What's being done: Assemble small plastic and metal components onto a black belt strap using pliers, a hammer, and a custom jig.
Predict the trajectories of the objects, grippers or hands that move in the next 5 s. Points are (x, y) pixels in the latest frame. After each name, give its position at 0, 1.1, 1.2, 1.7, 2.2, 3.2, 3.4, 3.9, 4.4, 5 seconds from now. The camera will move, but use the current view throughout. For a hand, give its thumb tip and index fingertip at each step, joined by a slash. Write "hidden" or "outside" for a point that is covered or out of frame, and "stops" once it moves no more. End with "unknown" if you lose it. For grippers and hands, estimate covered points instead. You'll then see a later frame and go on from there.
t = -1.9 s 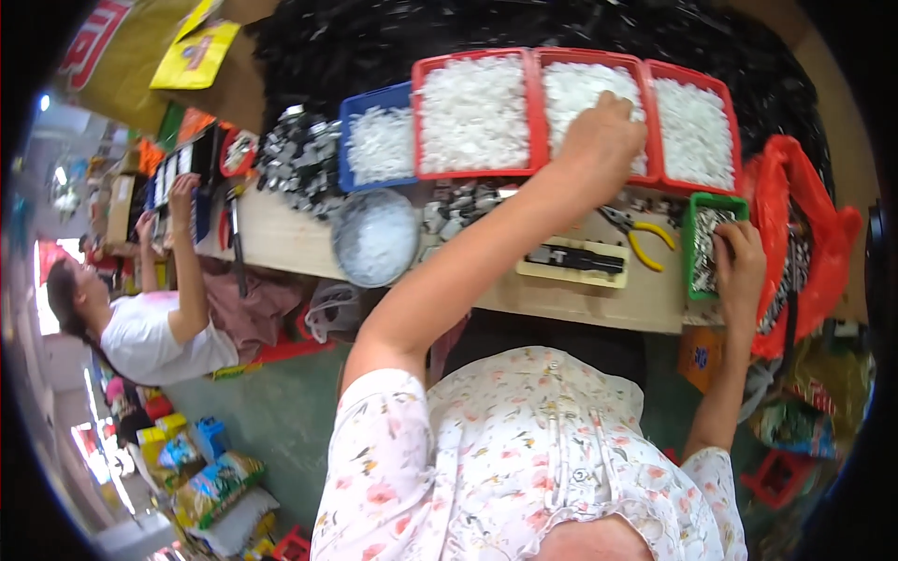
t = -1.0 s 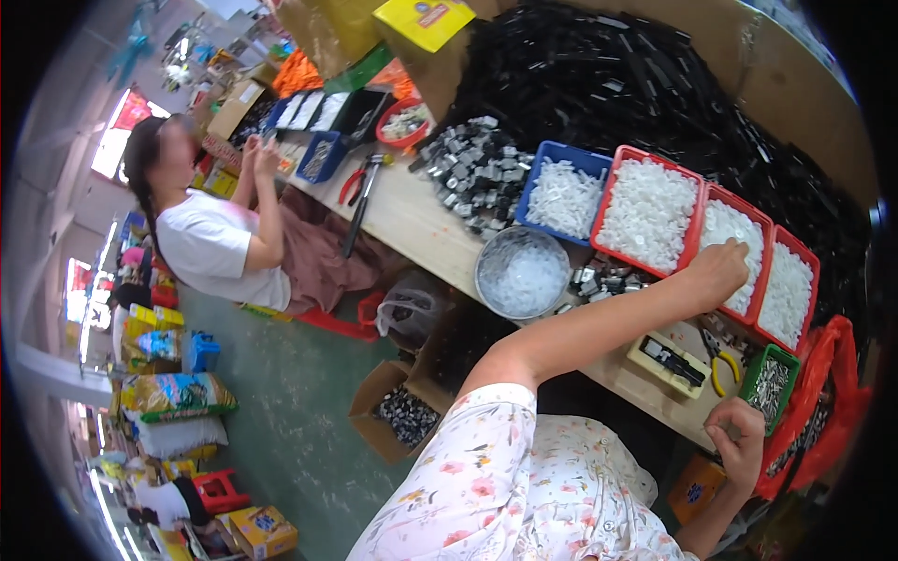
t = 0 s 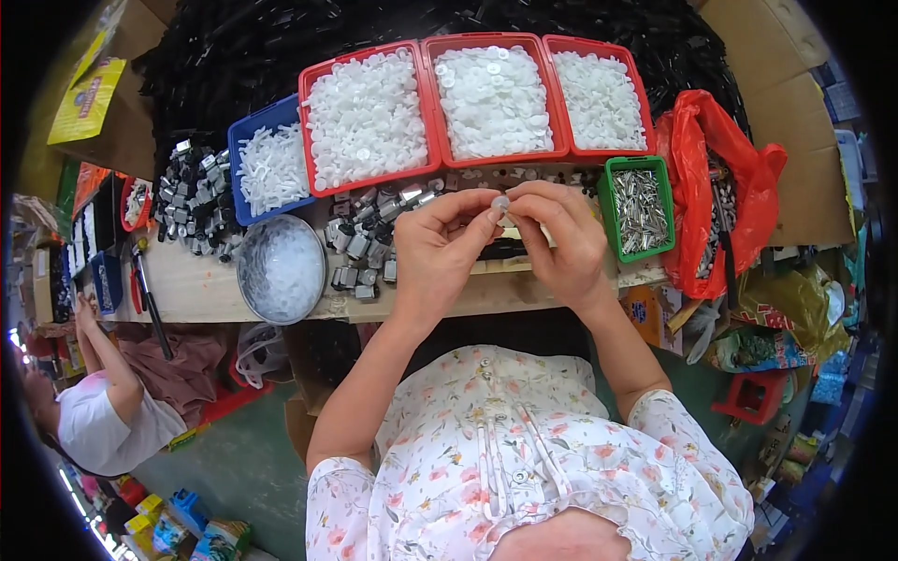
white plastic disc: (500, 205) (487, 247) (483, 246) (477, 249) (477, 249) hidden hidden hidden hidden hidden
left hand: (495, 210)/(500, 196) (488, 270)/(473, 233) (478, 276)/(465, 241) (483, 292)/(479, 268) (477, 287)/(483, 264) (469, 281)/(475, 259) (462, 283)/(467, 256) (463, 283)/(464, 259) (494, 279)/(495, 254) (530, 219)/(531, 205)
right hand: (516, 213)/(517, 204) (506, 253)/(507, 242) (502, 253)/(504, 242) (500, 254)/(500, 245) (496, 259)/(499, 249) (500, 253)/(500, 243) (498, 253)/(495, 241) (513, 256)/(502, 243) (516, 244)/(510, 233) (640, 210)/(643, 196)

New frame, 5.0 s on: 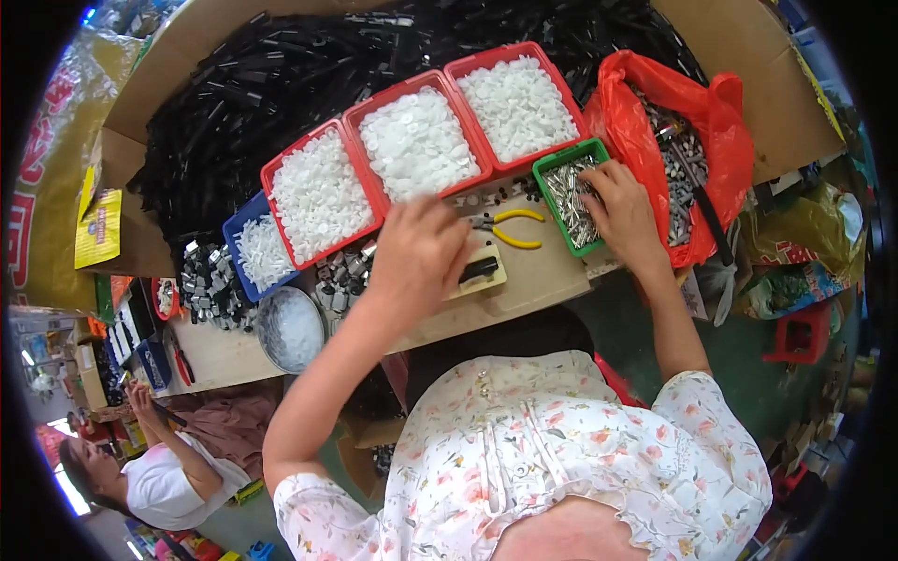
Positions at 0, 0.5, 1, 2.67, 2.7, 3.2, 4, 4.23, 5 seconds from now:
small white plastic gear: hidden hidden hidden (459, 218) (461, 218) (461, 227) (461, 255) (459, 257) (434, 278)
left hand: (467, 244)/(463, 232) (499, 118)/(496, 120) (515, 108)/(515, 109) (444, 214)/(454, 210) (444, 214)/(454, 210) (443, 226)/(449, 214) (470, 265)/(460, 244) (468, 269)/(456, 247) (446, 300)/(438, 285)
right hand: (586, 195)/(584, 181) (589, 185)/(589, 177) (593, 178)/(597, 174) (482, 219)/(485, 212) (484, 220)/(487, 213) (475, 230)/(476, 221) (475, 257)/(476, 246) (473, 259)/(473, 249) (464, 275)/(461, 267)

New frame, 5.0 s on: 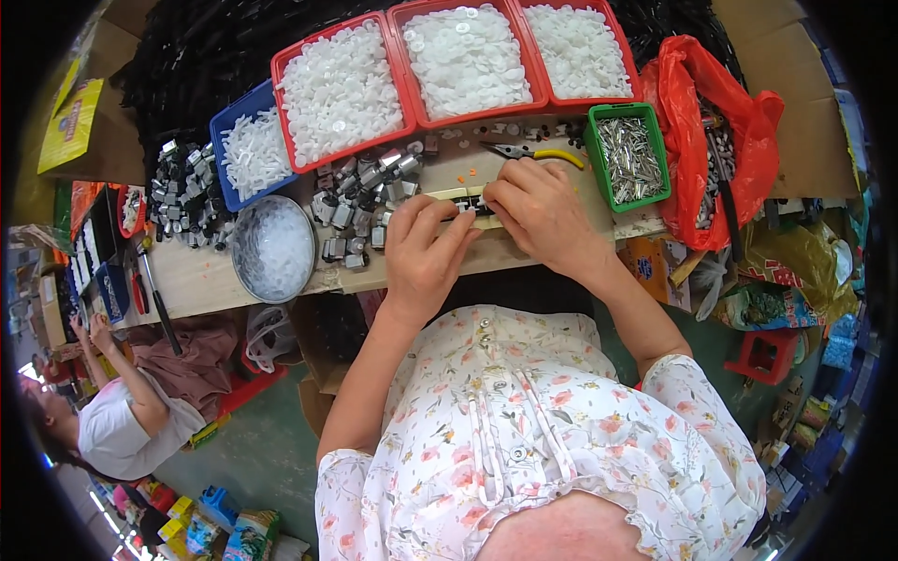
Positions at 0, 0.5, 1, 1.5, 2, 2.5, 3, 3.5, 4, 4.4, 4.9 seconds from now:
gray tube: hidden hidden hidden hidden hidden hidden hidden (695, 131) (691, 137) (689, 133) (627, 128)
white plastic rod: hidden hidden hidden hidden hidden hidden (256, 95) (218, 212) hidden hidden hidden
left hand: (469, 233)/(467, 214) (472, 233)/(477, 216) (469, 243)/(475, 222) (464, 237)/(468, 214) (381, 200)/(375, 181) (273, 103)/(267, 99) (249, 95)/(247, 95) (216, 221)/(212, 208) (257, 212)/(258, 206) (255, 220)/(253, 215) (251, 222)/(253, 217)
right hand: (496, 209)/(495, 200) (500, 206)/(492, 197) (490, 229)/(481, 208) (719, 191)/(717, 173) (717, 177)/(715, 164) (721, 158)/(721, 144) (721, 161)/(720, 146) (701, 139)/(695, 120) (699, 145)/(690, 126) (696, 143)/(689, 122) (637, 140)/(637, 118)

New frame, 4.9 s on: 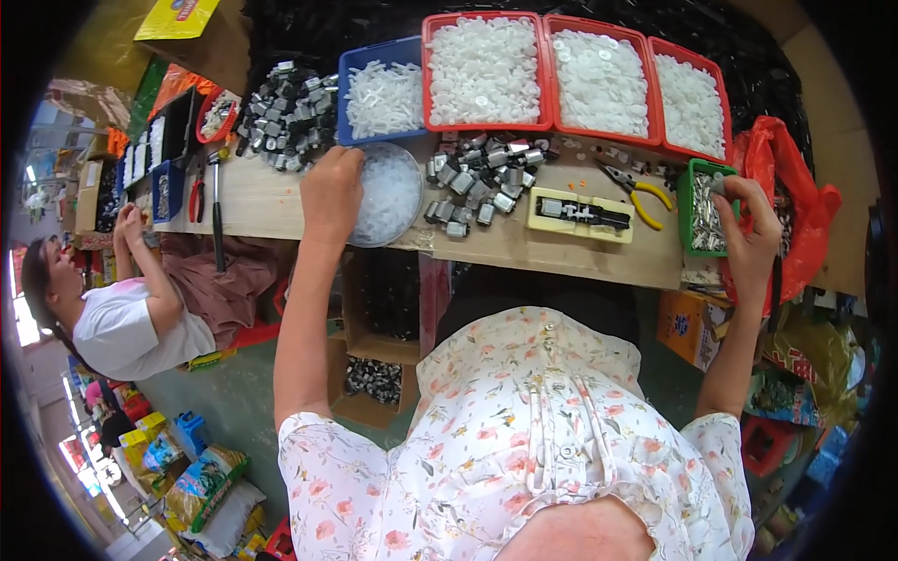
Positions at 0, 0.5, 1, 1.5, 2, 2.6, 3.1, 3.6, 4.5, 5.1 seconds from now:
gray tube: (718, 185) (625, 196) (543, 208) (555, 211) (578, 212) (609, 220) (607, 217) (608, 220) (600, 218) (600, 218)
white plastic rod: hidden (377, 167) (497, 210) (517, 209) (552, 207) (585, 216) (583, 212) (581, 213) stops
left hand: (355, 164)/(359, 160) (371, 177)/(368, 170) (479, 210)/(473, 194) (498, 209)/(495, 197) (547, 208)/(544, 198) (565, 220)/(572, 212) (571, 216)/(573, 207) (586, 223)/(590, 213) (575, 217)/(584, 197) (430, 230)/(430, 205)
right hand: (724, 199)/(729, 179) (635, 207)/(630, 186) (554, 215)/(543, 202) (567, 220)/(559, 204) (594, 225)/(589, 202) (613, 243)/(617, 214) (620, 239)/(625, 215) (614, 237)/(620, 214) (674, 37)/(672, 27) (711, 21)/(702, 10)

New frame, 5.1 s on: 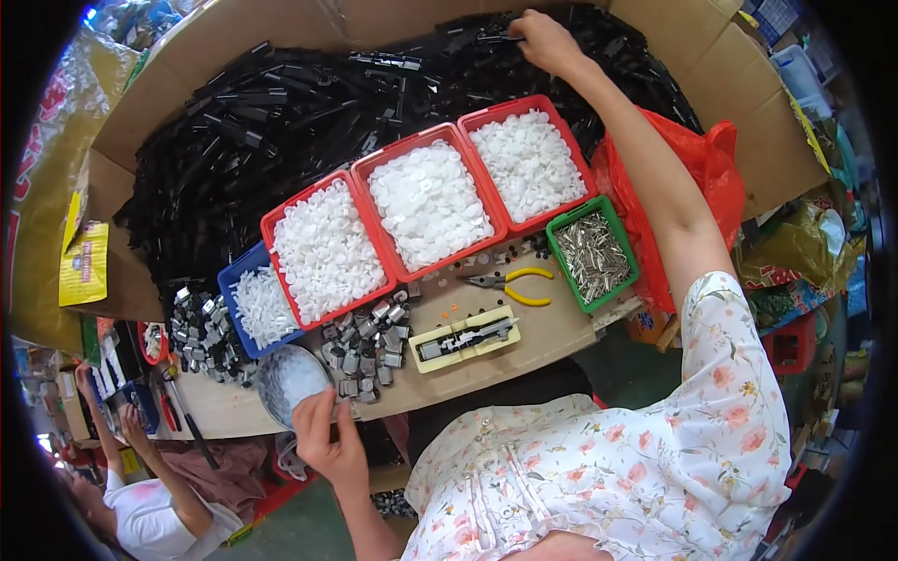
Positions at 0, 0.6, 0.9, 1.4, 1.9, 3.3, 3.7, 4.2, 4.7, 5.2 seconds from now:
small hammer with black handle: (685, 266) (685, 266) (685, 266) (685, 266) (685, 266) (685, 266) (701, 233) (667, 266) (558, 361) (525, 353)
black plastic cover shell: hidden hidden (511, 8) (429, 313) (451, 369) (476, 333) (476, 325) (472, 326) (476, 325) (454, 336)
left hand: (343, 406)/(332, 390) (295, 453)/(274, 444) (288, 491)/(272, 492) (416, 391)/(374, 361) (429, 382)/(435, 372) (459, 355)/(462, 333) (462, 349)/(465, 329) (462, 340)/(462, 326) (467, 342)/(464, 324) (444, 356)/(444, 340)
right hand: (523, 40)/(510, 34) (529, 39)/(519, 25) (519, 11)/outside (423, 308)/(425, 288) (492, 367)/(474, 335) (503, 332)/(494, 305) (687, 214)/(694, 203) (658, 256)/(658, 240) (561, 345)/(555, 320) (529, 353)/(509, 322)

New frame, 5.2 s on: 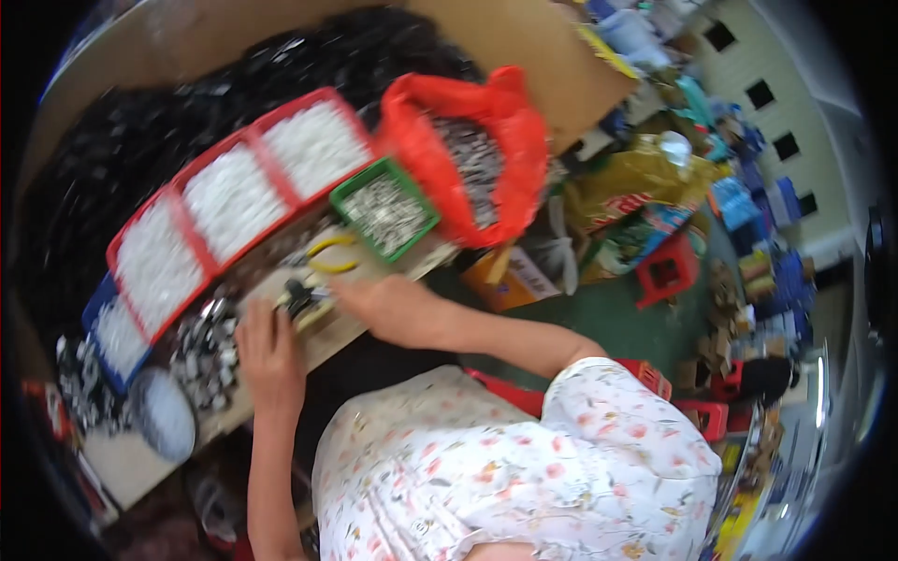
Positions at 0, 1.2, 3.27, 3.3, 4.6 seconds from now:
small hammer with black handle: (344, 296) (315, 297) (494, 184) stops
black plastic base shell: hidden hidden (241, 300) (240, 301) (267, 326)
black plastic cover shell: (288, 307) (283, 302) (241, 297) (239, 297) (268, 325)
left hand: (284, 331)/(278, 312) (294, 338)/(283, 315) (228, 270)/(228, 266) (225, 270)/(227, 270) (205, 277)/(240, 298)
right hand: (363, 311)/(336, 285) (336, 295)/(318, 275) (372, 257)/(366, 238) (358, 273)/(351, 252) (307, 359)/(295, 330)

